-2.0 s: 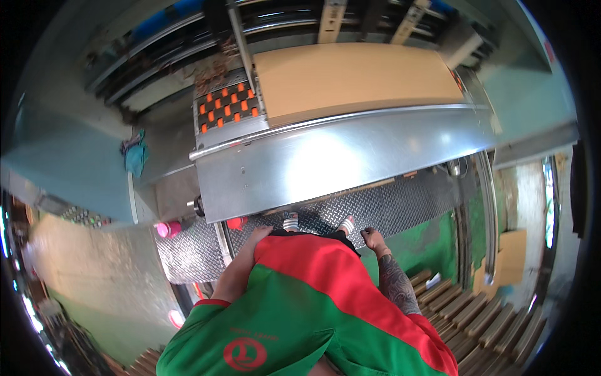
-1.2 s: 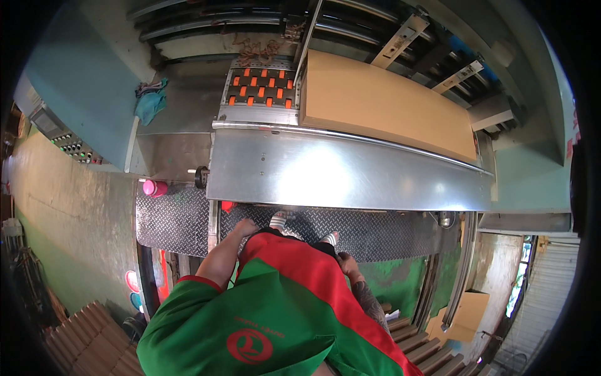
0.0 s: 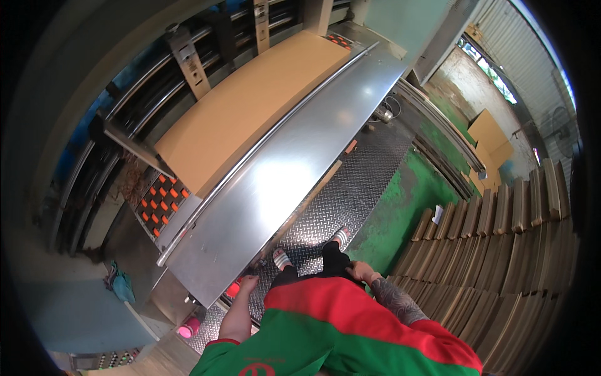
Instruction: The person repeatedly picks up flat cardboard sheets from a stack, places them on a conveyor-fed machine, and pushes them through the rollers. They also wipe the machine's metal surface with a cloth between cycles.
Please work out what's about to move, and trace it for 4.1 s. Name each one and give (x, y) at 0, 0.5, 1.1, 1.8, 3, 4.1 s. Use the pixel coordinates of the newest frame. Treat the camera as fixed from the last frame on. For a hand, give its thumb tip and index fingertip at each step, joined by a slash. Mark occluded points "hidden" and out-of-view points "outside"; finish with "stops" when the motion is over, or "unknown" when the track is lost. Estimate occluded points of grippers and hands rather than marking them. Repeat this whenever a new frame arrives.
bundle of flat cardboard sheets: (558, 188) (558, 188) (558, 188) (558, 188) (566, 201) (553, 158)
left hand: (259, 274)/(258, 280) (281, 237)/(274, 237) (339, 198)/(328, 198) (521, 158)/(520, 159) (569, 208)/(566, 216) (543, 114)/(540, 127)
right hand: (345, 269)/(349, 265) (361, 258)/(362, 256) (404, 264)/(400, 268) (533, 213)/(542, 213) (543, 212)/(555, 213) (550, 196)/(554, 203)

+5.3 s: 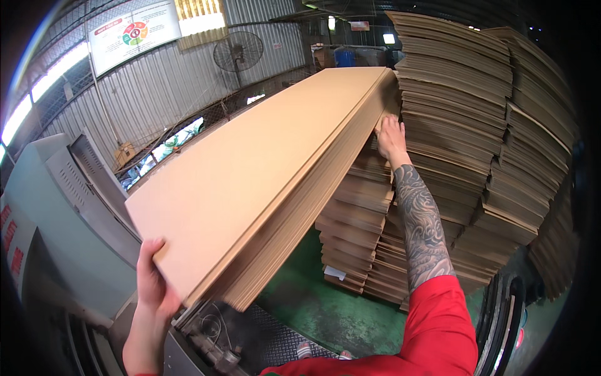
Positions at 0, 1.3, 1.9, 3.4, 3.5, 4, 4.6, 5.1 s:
bundle of flat cardboard sheets: (268, 183) (288, 179) (233, 182) hidden hidden hidden hidden hidden
left hand: (154, 236)/(183, 225) (265, 310)/(280, 301) (238, 310)/(248, 293) unknown
right hand: (375, 129)/(385, 119) (310, 139)/(331, 134) (274, 137)/(299, 114) outside outside unknown

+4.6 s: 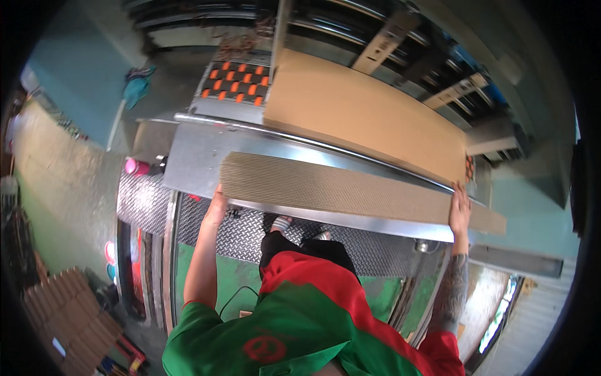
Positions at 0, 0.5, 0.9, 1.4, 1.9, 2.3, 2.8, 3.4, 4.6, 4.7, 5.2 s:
bundle of flat cardboard sheets: (347, 191) (355, 186) (366, 188) (362, 186) (348, 177) (357, 176) (375, 179) (373, 184) (348, 172) (348, 173) (331, 166)
left hand: (225, 190)/(230, 171) (204, 161)/(230, 141) (212, 149)/(233, 134) (208, 141)/(234, 127) (224, 161)/(244, 129) (241, 150)/(252, 133) (193, 138)/(207, 121) (181, 131)/(211, 112) (191, 129)/(219, 105) stops
right hand: (454, 193)/(455, 184) (448, 193)/(450, 179) (445, 195)/(447, 182) (447, 193)/(447, 187) (453, 189)/(456, 179) (444, 188)/(443, 182) (416, 178)/(425, 174) (419, 174)/(428, 162) (433, 172)/(435, 163) stops

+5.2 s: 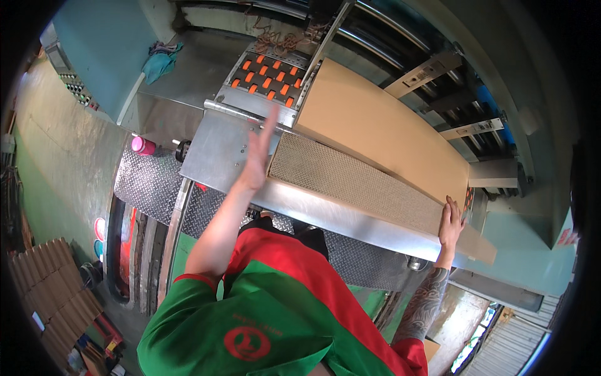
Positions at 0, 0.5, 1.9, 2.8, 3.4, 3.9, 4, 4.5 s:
bundle of flat cardboard sheets: (371, 188) (369, 184) (364, 198) (370, 197) (379, 210) (370, 205) stops
left hand: (248, 131)/(274, 107) (247, 115)/(271, 100) (270, 164)/(281, 141) (264, 163)/(279, 140) (245, 166)/(264, 141) (230, 179)/(251, 146) stops
right hand: (447, 206)/(449, 198) (448, 205)/(449, 198) (446, 211)/(441, 215) (443, 209)/(440, 214) (431, 190)/(429, 184) (366, 170)/(365, 174) (362, 171)/(362, 175) (360, 168)/(360, 171)

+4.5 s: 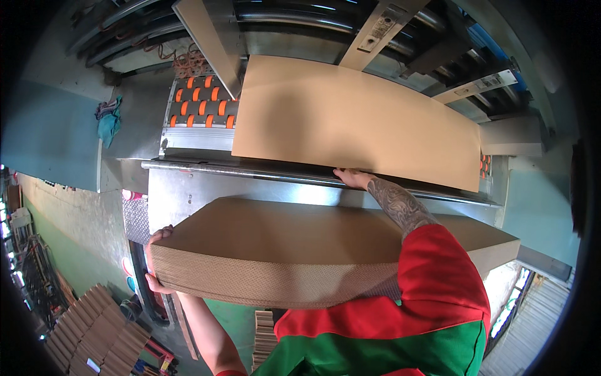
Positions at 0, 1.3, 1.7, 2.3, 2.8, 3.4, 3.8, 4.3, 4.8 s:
bundle of flat cardboard sheets: (319, 252) (311, 249) (312, 250) (329, 255) (332, 252) (324, 253) (296, 271) (283, 267) (283, 268)
left hand: (147, 276)/(159, 233) (146, 272)/(161, 232) (146, 273)/(158, 231) (143, 271)/(154, 231) (143, 272)/(155, 231) (148, 254)/(164, 216) (159, 255)/(176, 216) (167, 259)/(178, 216) (167, 260)/(180, 217)
right hand: (335, 171)/(339, 173) (317, 170)/(320, 169) (311, 169)/(314, 168) (381, 183)/(381, 184) (385, 183)/(387, 185) (350, 261)/(353, 225) (338, 262)/(351, 236) (351, 256)/(356, 237) (351, 261)/(355, 242)

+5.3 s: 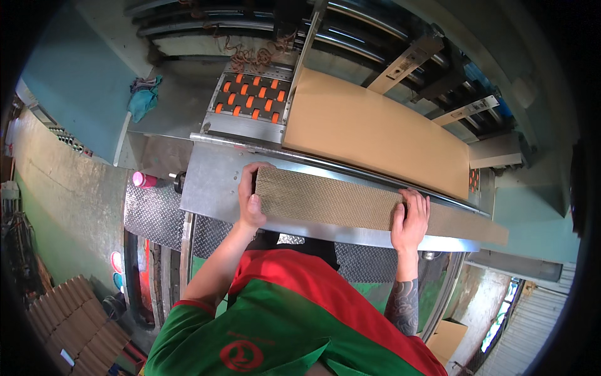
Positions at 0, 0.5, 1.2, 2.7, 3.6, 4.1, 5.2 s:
bundle of flat cardboard sheets: (360, 207) (359, 204) (356, 203) (360, 204) (424, 221) (377, 199) (389, 183)
left hand: (255, 197)/(266, 167) (258, 197)/(266, 167) (260, 197)/(268, 167) (269, 198)/(268, 167) (282, 255)/(264, 161) (182, 183)/(196, 138) (214, 195)/(213, 175)

